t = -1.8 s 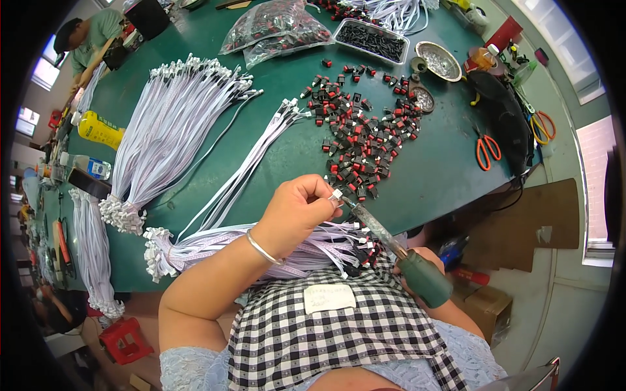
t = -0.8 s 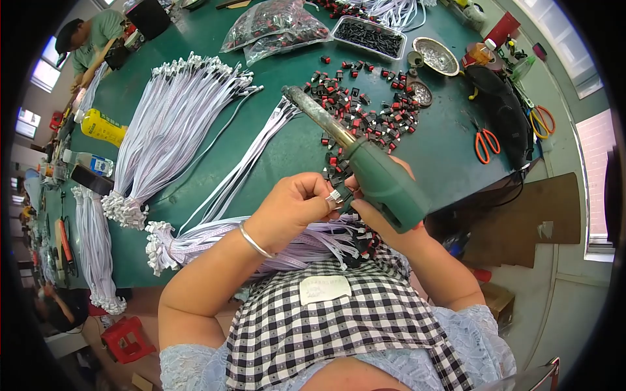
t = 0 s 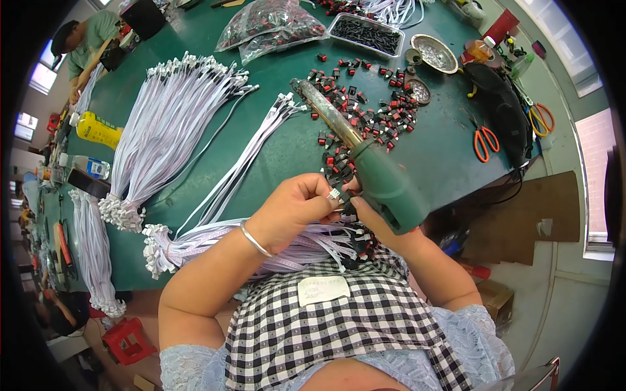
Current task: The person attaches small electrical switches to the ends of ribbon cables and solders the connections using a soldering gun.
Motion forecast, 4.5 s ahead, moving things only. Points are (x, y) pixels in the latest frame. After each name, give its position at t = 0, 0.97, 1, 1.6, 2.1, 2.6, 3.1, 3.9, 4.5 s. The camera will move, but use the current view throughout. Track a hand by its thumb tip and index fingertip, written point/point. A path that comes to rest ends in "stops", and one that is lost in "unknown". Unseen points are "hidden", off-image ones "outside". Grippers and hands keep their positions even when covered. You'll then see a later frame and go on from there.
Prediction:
green soldering gun: (373, 164) (413, 258) (413, 258) (417, 172) (373, 156) (380, 145) (371, 155) (374, 150) (367, 145)
white ribbon cable: (332, 195) (326, 185) (326, 185) (329, 197) (318, 207) (317, 200) (320, 196) (331, 201) (333, 198)
left hand: (337, 199)/(331, 202) (331, 192)/(326, 194) (331, 192)/(326, 194) (334, 204)/(326, 206) (333, 218)/(330, 205) (326, 207)/(322, 198) (329, 207)/(327, 199) (333, 208)/(332, 202) (334, 205)/(328, 203)
right hand: (352, 204)/(354, 173) (394, 265)/(399, 245) (393, 265)/(399, 246) (397, 213)/(391, 181) (353, 207)/(355, 178) (355, 195)/(358, 182) (347, 207)/(358, 178) (357, 195)/(359, 184) (352, 190)/(354, 180)

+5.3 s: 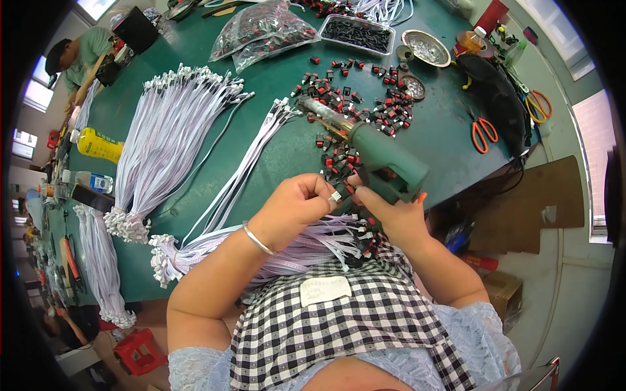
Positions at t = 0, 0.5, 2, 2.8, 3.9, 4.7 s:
green soldering gun: (373, 147) (367, 143) (417, 253) (411, 251) (386, 168) (375, 176)
white ribbon cable: (334, 197) (326, 187) (325, 180) (325, 180) (326, 209) (324, 208)
small black and red switch: (348, 190) (342, 191) (333, 187) (332, 188) (357, 210) (355, 211)
left hand: (332, 205)/(327, 204) (332, 195)/(330, 194) (327, 185)/(325, 184) (329, 183)/(325, 185) (336, 221)/(331, 208) (340, 216)/(335, 209)
right hand: (357, 191)/(359, 172) (351, 190)/(355, 172) (399, 259)/(406, 243) (400, 257)/(403, 245) (362, 211)/(366, 192) (357, 216)/(362, 192)

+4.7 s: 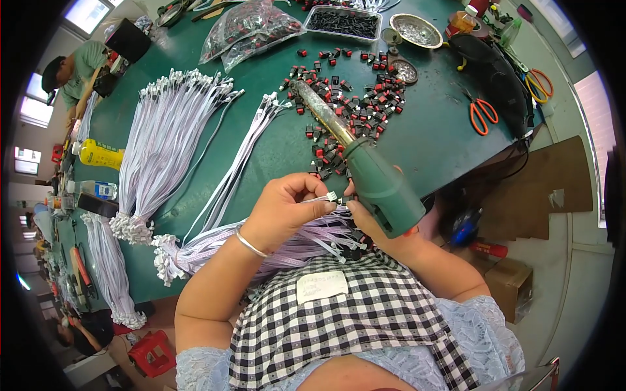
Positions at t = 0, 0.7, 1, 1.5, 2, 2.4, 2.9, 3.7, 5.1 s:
green soldering gun: (366, 164) (360, 167) (378, 158) (357, 157) (352, 170) (428, 124) (422, 115) (399, 176) (369, 165)
white ribbon cable: (319, 199) (327, 202) (325, 201) (283, 205) (283, 205) (283, 205) (283, 205) hidden hidden
white ribbon cable: hidden hidden hidden hidden hidden (248, 131) (261, 129) (330, 203) (325, 198)
small black and red switch: hidden hidden hidden hidden hidden hidden (394, 175) (368, 191) (349, 197)
left hand: (331, 206)/(326, 200) (330, 208)/(324, 204) (330, 210)/(322, 208) (332, 258)/(338, 247) (248, 144)/(244, 139) (250, 139)/(249, 127) (257, 149)/(264, 135) (321, 208)/(326, 198) (335, 205)/(335, 208)
right hand: (349, 206)/(352, 181) (350, 210)/(353, 181) (363, 194)/(369, 162) (378, 177)/(380, 144) (382, 172)/(369, 155) (407, 170)/(412, 143) (398, 170)/(402, 137) (374, 202)/(372, 176) (358, 206)/(352, 178)

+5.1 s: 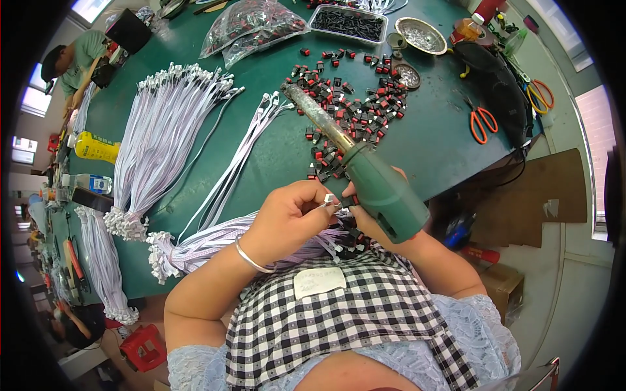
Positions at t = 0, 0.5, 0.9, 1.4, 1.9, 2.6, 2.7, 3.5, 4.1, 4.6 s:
green soldering gun: (369, 170) (366, 167) (429, 242) (415, 244) (413, 245) (361, 148) (356, 144) (365, 139) (369, 152) (389, 166)
white ribbon cable: (324, 202) (324, 203) (320, 183) (318, 181) (319, 181) (319, 193) (319, 193) (313, 194) stops
small black and red switch: (347, 201) (346, 200) (331, 188) (329, 184) (330, 182) (340, 192) (338, 191) (342, 188) (340, 192) (342, 201)
left hand: (334, 209)/(333, 212) (332, 204)/(328, 209) (323, 190)/(323, 192) (322, 185)/(322, 186) (320, 185)/(322, 186) (325, 199)/(321, 203) (325, 199)/(322, 204) (323, 202)/(316, 190) (327, 200)/(324, 194) (330, 202)/(325, 198)
right hand: (355, 210)/(352, 182) (353, 210)/(353, 177) (405, 232)/(406, 217) (390, 253)/(396, 241) (389, 255)/(395, 243) (348, 197)/(346, 169) (345, 197)/(345, 169) (349, 191)/(350, 177) (343, 202)/(348, 182) (349, 212)/(348, 177)

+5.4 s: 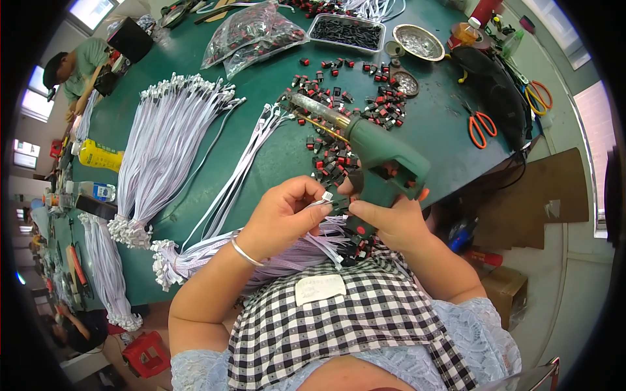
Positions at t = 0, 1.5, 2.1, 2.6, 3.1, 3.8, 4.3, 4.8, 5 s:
green soldering gun: (372, 144) (369, 139) (430, 238) (413, 253) (410, 255) (365, 154) (366, 157) (362, 164) (360, 163)
white ribbon cable: (321, 200) (326, 200) (317, 187) (316, 187) (316, 186) (321, 197) stops
small black and red switch: (341, 203) (344, 199) (327, 193) (327, 192) (326, 191) (340, 196) stops
left hand: (328, 211)/(323, 203) (332, 205)/(332, 201) (324, 193)/(320, 192) (323, 193)/(317, 194) (325, 191)/(317, 192) (326, 209)/(320, 202) stops
right hand: (352, 204)/(355, 173) (354, 195)/(354, 181) (402, 243)/(408, 218) (395, 262)/(397, 251) (390, 267)/(392, 249) (346, 202)/(352, 171) (347, 206)/(350, 180) (345, 212)/(347, 185) (344, 210)/(346, 186)

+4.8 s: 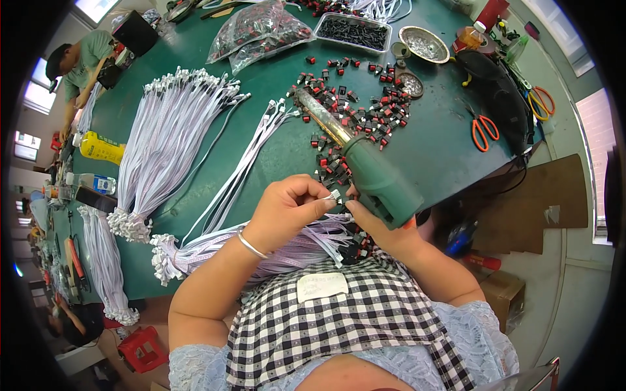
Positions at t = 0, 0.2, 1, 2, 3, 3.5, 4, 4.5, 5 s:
green soldering gun: (367, 163) (365, 163) (373, 155) (400, 133) (367, 136) (387, 129) (376, 131) (375, 133) (419, 254)
white ribbon cable: (329, 196) (328, 196) (265, 218) hidden hidden hidden hidden hidden hidden
white ribbon cable: hidden hidden hidden (294, 172) (311, 193) (318, 185) (314, 187) (312, 185) (304, 175)
small black and red switch: hidden hidden hidden (363, 188) (329, 192) (352, 184) (344, 187) (343, 186) (328, 176)
left hand: (329, 203)/(326, 202) (331, 203)/(328, 202) (341, 262)/(345, 237) (295, 195)/(293, 178) (308, 201)/(314, 187) (325, 200)/(333, 187) (328, 197)/(327, 194) (329, 190)/(324, 189) (324, 176)/(320, 176)
right hand: (348, 210)/(351, 183) (347, 209)/(350, 185) (394, 150)/(386, 137) (375, 190)/(378, 151) (339, 195)/(341, 159) (361, 185)/(367, 148) (354, 183)/(357, 155) (353, 183)/(356, 152) (401, 250)/(409, 228)

